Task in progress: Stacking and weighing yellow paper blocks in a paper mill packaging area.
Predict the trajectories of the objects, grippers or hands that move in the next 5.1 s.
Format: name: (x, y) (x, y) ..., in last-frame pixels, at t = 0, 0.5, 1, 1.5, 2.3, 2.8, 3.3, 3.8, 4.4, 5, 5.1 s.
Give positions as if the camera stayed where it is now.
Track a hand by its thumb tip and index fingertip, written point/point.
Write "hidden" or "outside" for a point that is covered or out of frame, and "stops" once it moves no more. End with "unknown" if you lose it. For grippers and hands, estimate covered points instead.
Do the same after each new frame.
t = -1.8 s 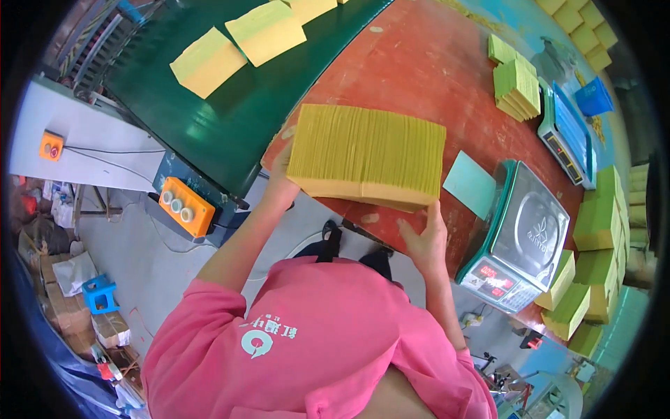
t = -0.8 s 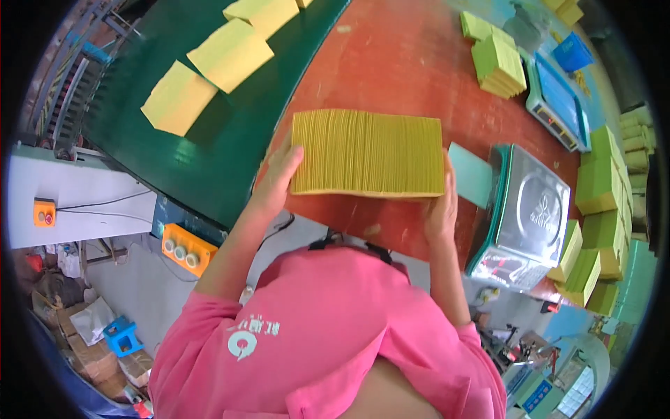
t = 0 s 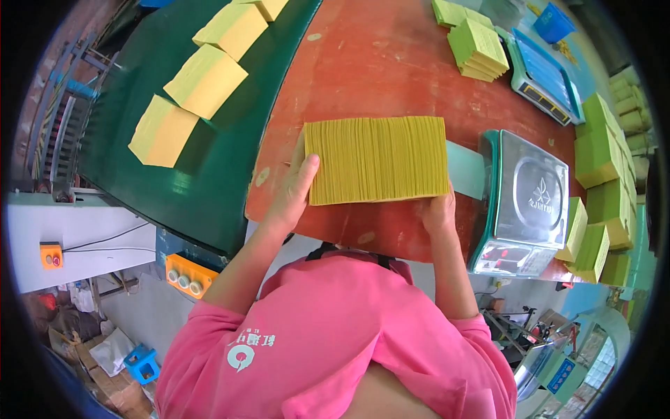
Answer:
large yellow paper stack: (376, 159) (369, 156) (364, 164) (368, 163) (362, 164) (375, 162) (461, 249) (557, 330) (597, 287) (596, 268) (597, 269)
left hand: (312, 150)/(319, 130) (284, 153)/(310, 141) (276, 159)/(301, 146) (286, 155)/(310, 142) (292, 173)/(298, 157) (305, 134)/(318, 135) (386, 220)/(378, 204) (565, 323)/(558, 322) (617, 274)/(610, 274) (609, 255)/(602, 253) (610, 260)/(604, 257)
right hand: (439, 171)/(426, 155) (442, 151)/(428, 134) (454, 154)/(444, 132) (450, 156)/(446, 127) (431, 173)/(420, 157) (443, 150)/(424, 149) (504, 239)/(485, 235) (541, 331)/(540, 316) (577, 301)/(576, 292) (582, 279)/(579, 273) (581, 280)/(579, 274)

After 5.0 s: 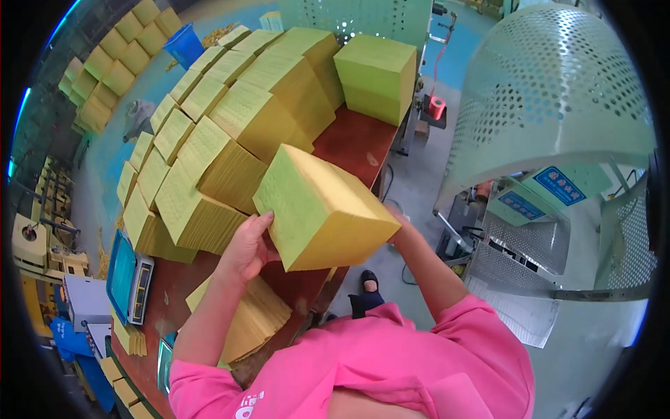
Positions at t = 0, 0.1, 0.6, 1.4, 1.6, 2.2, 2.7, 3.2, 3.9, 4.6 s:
large yellow paper stack: (322, 207) (328, 199) (350, 149) (363, 109) stops
yellow paper block: (141, 413) (141, 413) (141, 413) (141, 413) (141, 413) (141, 413) (141, 413) (141, 413) (141, 413) outside
yellow paper block: (126, 393) (126, 393) (126, 393) (126, 393) (126, 393) (126, 393) (126, 393) (126, 393) (126, 393) outside
small flat brown scraper: hidden hidden hidden hidden hidden hidden (295, 382) outside hidden hidden
left hand: (270, 213)/(282, 209) (283, 202)/(294, 199) (322, 148)/(330, 159) (242, 173)/(259, 158) (183, 312)/(202, 286) (191, 414)/(198, 405) (219, 403)/(226, 398) outside outside outside
right hand: (366, 201)/(358, 203) (371, 197)/(362, 199) (407, 172)/(391, 169) (391, 175)/(390, 166) (379, 230)/(373, 223) (316, 339)/(309, 336) (291, 375)/(288, 376) outside outside outside

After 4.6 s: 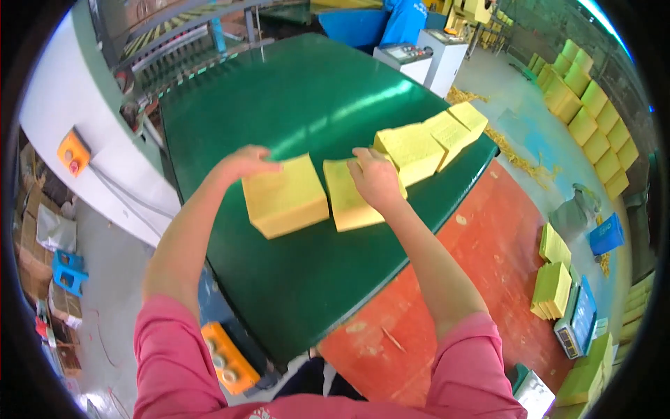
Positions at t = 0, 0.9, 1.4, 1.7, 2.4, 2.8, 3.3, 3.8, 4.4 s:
yellow paper block: (285, 196) (321, 265) (372, 361) (389, 388) (395, 410) outside (538, 413) outside outside
yellow paper block: (361, 193) (396, 255) (448, 343) (469, 367) (469, 367) (469, 367) (469, 367) (463, 371) (441, 400)
left hand: (278, 169)/(268, 156) (328, 248)/(321, 250) (389, 359)/(373, 343) (397, 384)/(390, 373) (392, 402)/(400, 381) outside/(524, 405) (512, 412)/(520, 413) (472, 368)/(488, 330) (411, 406)/(457, 402)
right hand: (355, 164)/(358, 159) (388, 231)/(390, 231) (452, 330)/(454, 328) outside outside outside outside/(551, 416) outside/(543, 418) outside

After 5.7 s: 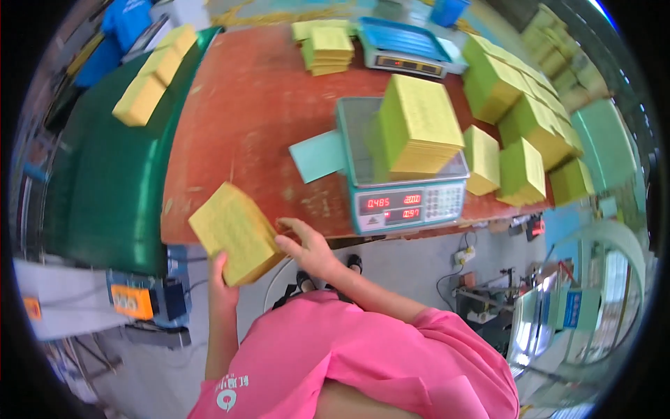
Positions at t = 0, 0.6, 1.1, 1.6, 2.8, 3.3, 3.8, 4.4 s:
yellow paper block: (238, 234) (445, 81) (449, 84) (439, 90) (447, 86) stops
left hand: (231, 265)/(227, 248) (403, 79)/(397, 69) (441, 63)/(417, 69) (408, 61)/(397, 72) (305, 192)/(323, 180) (331, 188)/(350, 179) (461, 102)/(470, 69) (444, 94)/(445, 69)
right hand: (278, 241)/(284, 222) (467, 103)/(445, 97) (456, 100)/(440, 100) (448, 109)/(434, 107) (598, 330)/(604, 330) (581, 351)/(580, 358) (579, 281)/(569, 284) (570, 231)/(561, 230)

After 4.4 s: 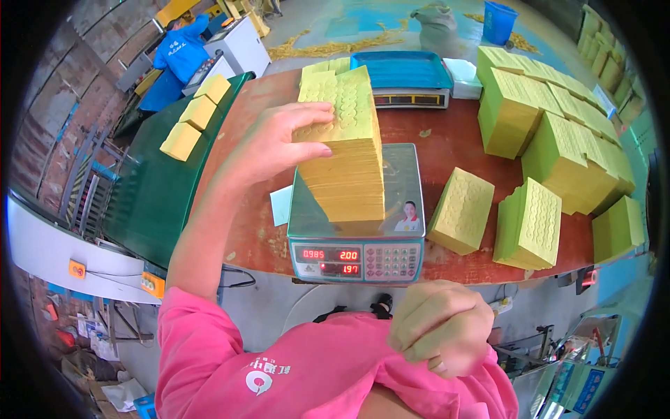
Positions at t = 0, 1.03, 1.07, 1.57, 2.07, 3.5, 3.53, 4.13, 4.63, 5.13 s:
thin sheaf of yellow paper: (337, 105) (336, 246) (338, 244) (269, 232) (259, 234) (249, 234) stops
thin sheaf of yellow paper: hidden hidden hidden hidden hidden hidden hidden (335, 110) (304, 220) (248, 249)
left hand: (322, 152)/(328, 120) (293, 298)/(294, 275) (292, 298)/(292, 270) (253, 239)/(261, 236) (244, 243)/(247, 243) (327, 151)/(333, 128) (326, 151)/(332, 129) (318, 148)/(323, 136) (264, 258)/(258, 227) (239, 261)/(243, 264)
right hand: (430, 367)/(413, 357) (335, 279)/(341, 248) (335, 277)/(340, 251) (288, 258)/(288, 239) (354, 250)/(349, 234) (424, 248)/(418, 240) (423, 247)/(417, 239) (408, 245)/(402, 238) (335, 262)/(341, 223) (268, 257)/(274, 237)

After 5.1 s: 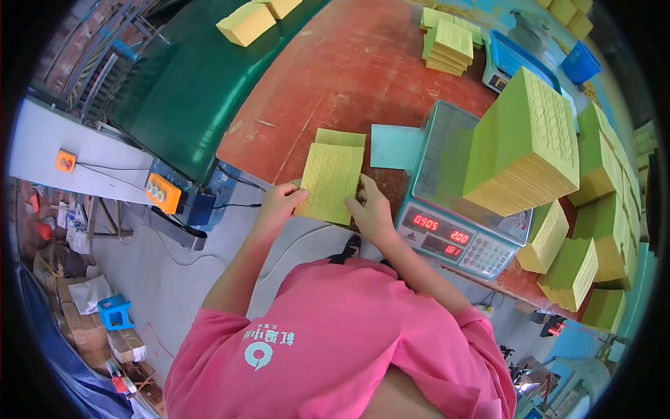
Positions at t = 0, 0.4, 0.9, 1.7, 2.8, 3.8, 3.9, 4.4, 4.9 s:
thin sheaf of yellow paper: (330, 183) (335, 163) (341, 166) (341, 167) (387, 165) (336, 163) (335, 164) (347, 186) (355, 176)
small flat brown scraper: hidden hidden hidden hidden (401, 197) (361, 232) (358, 230) (370, 218) hidden
left hand: (307, 193)/(308, 198) (311, 173)/(307, 173) (317, 178)/(311, 170) (318, 203)/(325, 178) (390, 200)/(397, 183) (327, 197)/(329, 186) (325, 196)/(328, 187) (332, 216)/(331, 213) (320, 190)/(322, 194)
right hand: (349, 201)/(360, 177) (353, 180)/(365, 162) (357, 187)/(369, 164) (356, 197)/(368, 173) (384, 232)/(385, 216) (389, 256)/(384, 242) (387, 253)/(383, 239) (374, 211)/(369, 206) (385, 212)/(392, 205)

